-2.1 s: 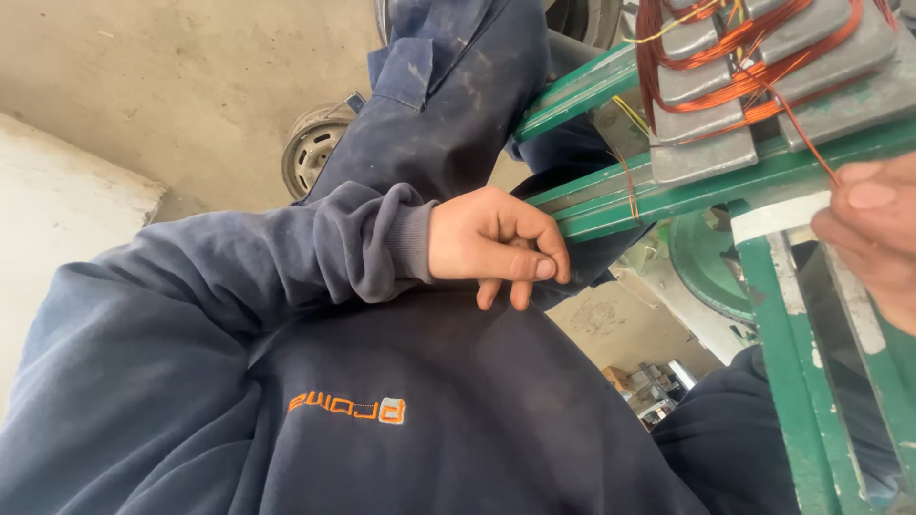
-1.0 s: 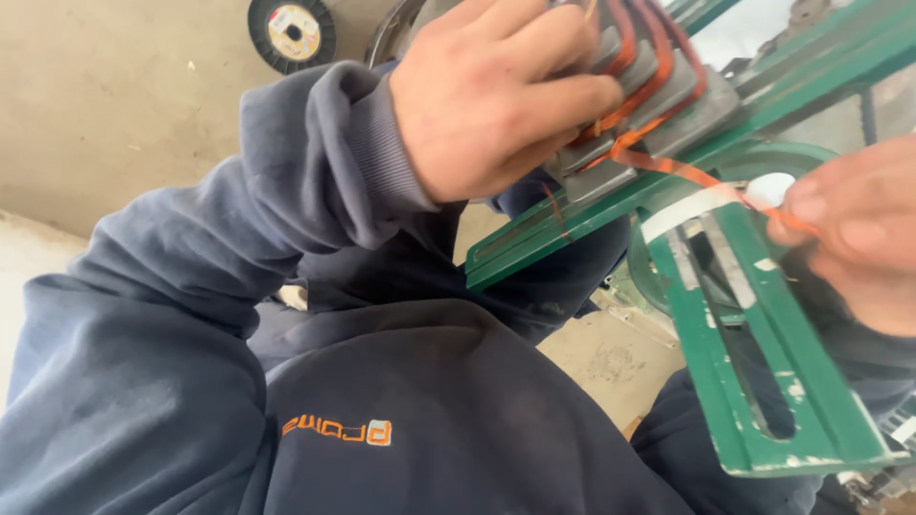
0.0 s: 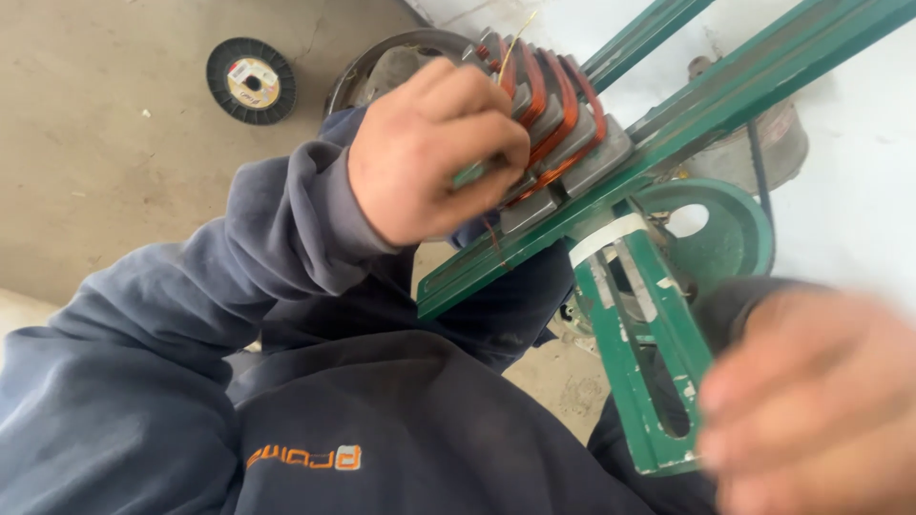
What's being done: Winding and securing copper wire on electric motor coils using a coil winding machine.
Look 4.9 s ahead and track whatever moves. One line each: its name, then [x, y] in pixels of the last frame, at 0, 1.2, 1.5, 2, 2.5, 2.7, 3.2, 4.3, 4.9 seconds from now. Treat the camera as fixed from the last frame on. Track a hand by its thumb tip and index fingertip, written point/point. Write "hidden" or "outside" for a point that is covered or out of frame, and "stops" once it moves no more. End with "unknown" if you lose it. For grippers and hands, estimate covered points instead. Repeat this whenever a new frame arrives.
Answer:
yellow tie string: hidden [529, 113] [532, 119] [560, 142] [545, 128] [539, 129] [542, 146] [546, 123] [547, 127]
left hand: [502, 169]/[509, 157] [488, 124]/[480, 93] [479, 108]/[481, 102] [539, 162]/[544, 147] [527, 146]/[526, 137] [526, 148]/[528, 139] [523, 149]/[521, 135] [482, 181]/[503, 172] [528, 140]/[508, 129]
right hand: [768, 461]/[783, 474] [580, 154]/[584, 123] [581, 156]/[589, 127] [582, 166]/[589, 148] [581, 138]/[572, 104] [576, 135]/[586, 127] [564, 165]/[576, 141] [617, 100]/[622, 83] [626, 110]/[630, 104]

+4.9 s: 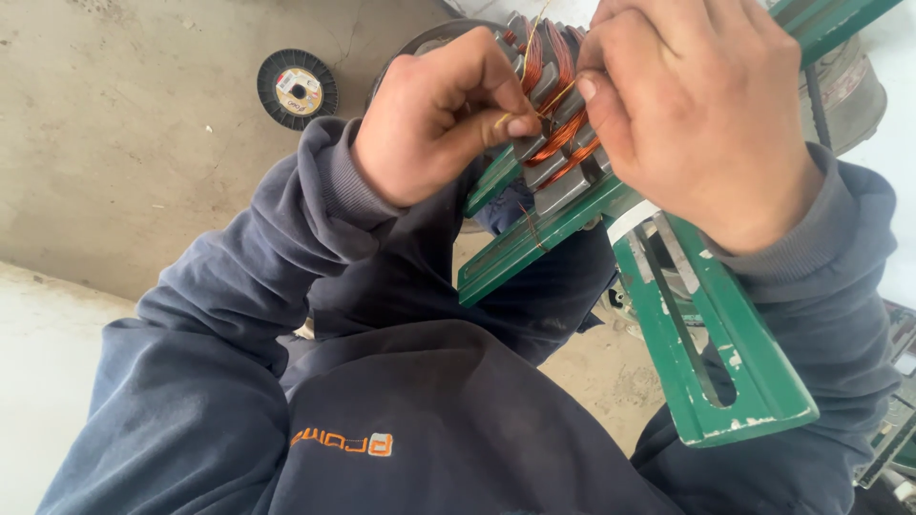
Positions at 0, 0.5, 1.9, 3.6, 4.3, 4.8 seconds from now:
left hand: [525, 127]/[503, 118] [538, 123]/[525, 87] [507, 119]/[515, 104] [468, 229]/[472, 220] [548, 203]/[570, 168] [532, 197]/[558, 163]
right hand: [626, 85]/[628, 78] [578, 123]/[588, 106] [559, 119]/[557, 93] unknown

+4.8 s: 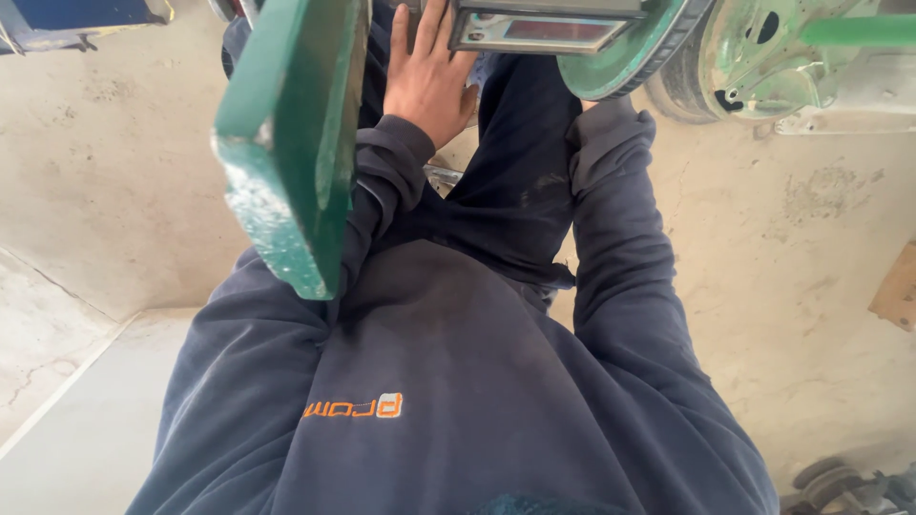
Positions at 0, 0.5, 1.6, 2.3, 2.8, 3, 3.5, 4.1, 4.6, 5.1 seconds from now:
yellow tie string: hidden [642, 92] hidden [483, 121] hidden hidden hidden hidden [468, 114] [469, 112]
left hand: [472, 86]/[474, 27] [477, 94]/[482, 40] [439, 119]/[460, 105] [449, 124]/[461, 116] [454, 124]/[464, 113] [466, 136]/[470, 125] [457, 126]/[464, 118] [464, 129]/[467, 114] [468, 122]/[463, 102] [470, 122]/[464, 105]
right hand: [590, 29]/[620, 1] [648, 92]/[625, 93] [497, 138]/[475, 145] [496, 112]/[484, 137] [492, 123]/[490, 118] [494, 113]/[493, 99] [487, 115]/[483, 113] [478, 119]/[480, 114] stops

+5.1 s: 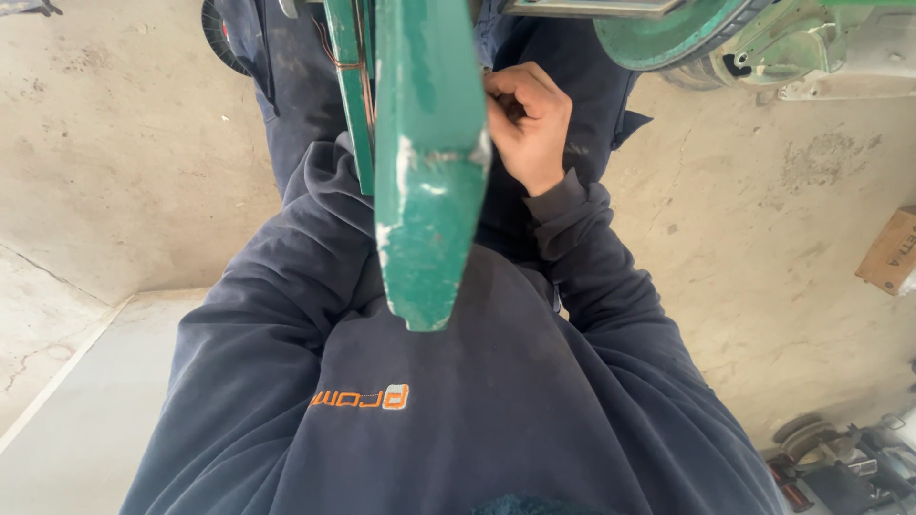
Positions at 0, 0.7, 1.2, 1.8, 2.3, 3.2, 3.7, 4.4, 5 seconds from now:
yellow tie string: [476, 79] [478, 76] [479, 80] [486, 89] [515, 143] [477, 135] [544, 176] [493, 152] [500, 140]
yellow tie string: hidden hidden hidden hidden [509, 88] [795, 118] [531, 186] [571, 122] [568, 90]
left hand: [478, 90]/[472, 71] [477, 78]/[472, 67] [474, 74]/[469, 67] [476, 88]/[470, 82] [511, 210]/[515, 203] [479, 185]/[490, 162] [525, 183]/[526, 185] [520, 168]/[527, 117] [463, 154]/[475, 149]
right hand: [482, 92]/[486, 87] [481, 89]/[484, 86] [481, 88]/[487, 86] [493, 94]/[497, 95] [521, 80]/[521, 80] [793, 134]/[799, 130] [572, 171]/[584, 167] [609, 156]/[614, 153] [653, 94]/[657, 91]

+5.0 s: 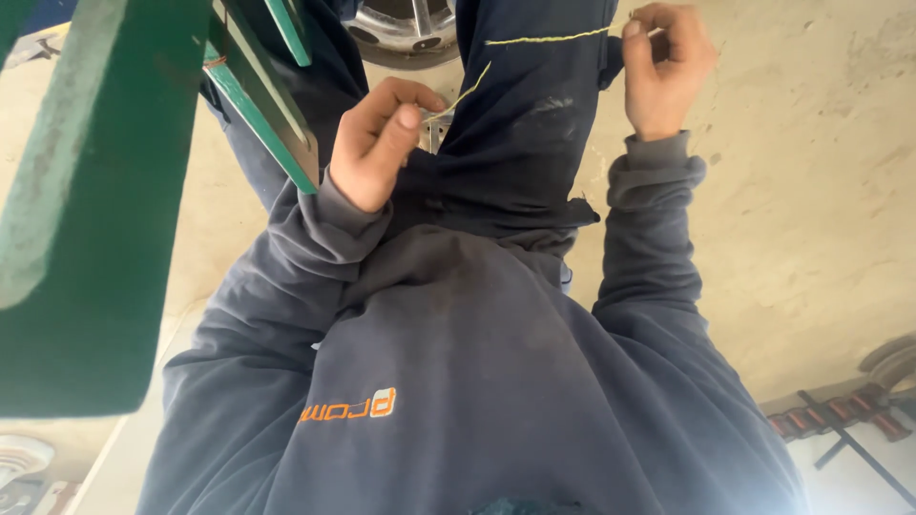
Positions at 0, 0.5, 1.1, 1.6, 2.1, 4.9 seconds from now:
yellow tie string: [461, 97] [455, 157] [504, 101] [379, 208] [372, 197] hidden
left hand: [418, 116]/[438, 110] [414, 169]/[452, 173] [426, 139]/[434, 104] [374, 232]/[347, 176] [357, 210]/[348, 197] unknown
right hand: [643, 27]/[648, 23] [453, 193]/[440, 131] [538, 83]/[536, 93] [406, 199]/[401, 187] [397, 191]/[397, 173] outside

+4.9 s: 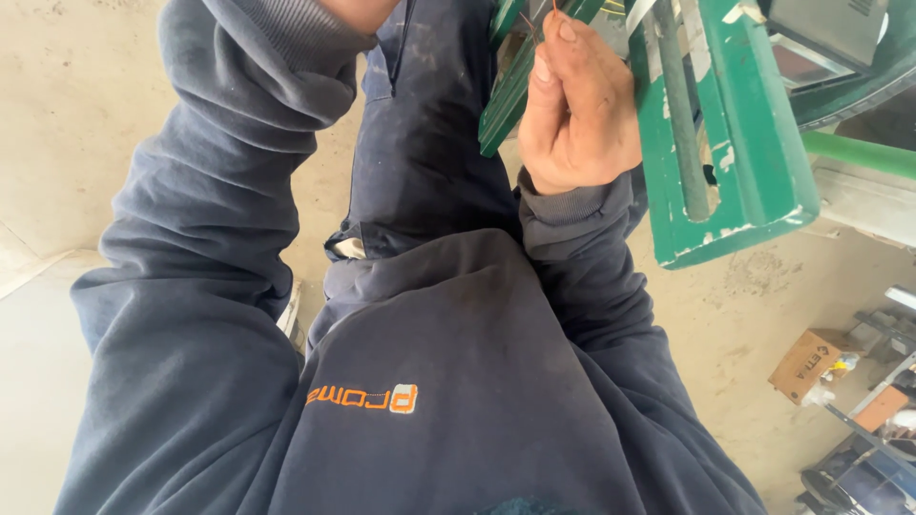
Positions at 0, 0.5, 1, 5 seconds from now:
copper wire strand: [554, 9] [537, 28] hidden hidden
right hand: [551, 45]/[569, 27] [555, 35]/[576, 11] [550, 38]/[570, 19] outside

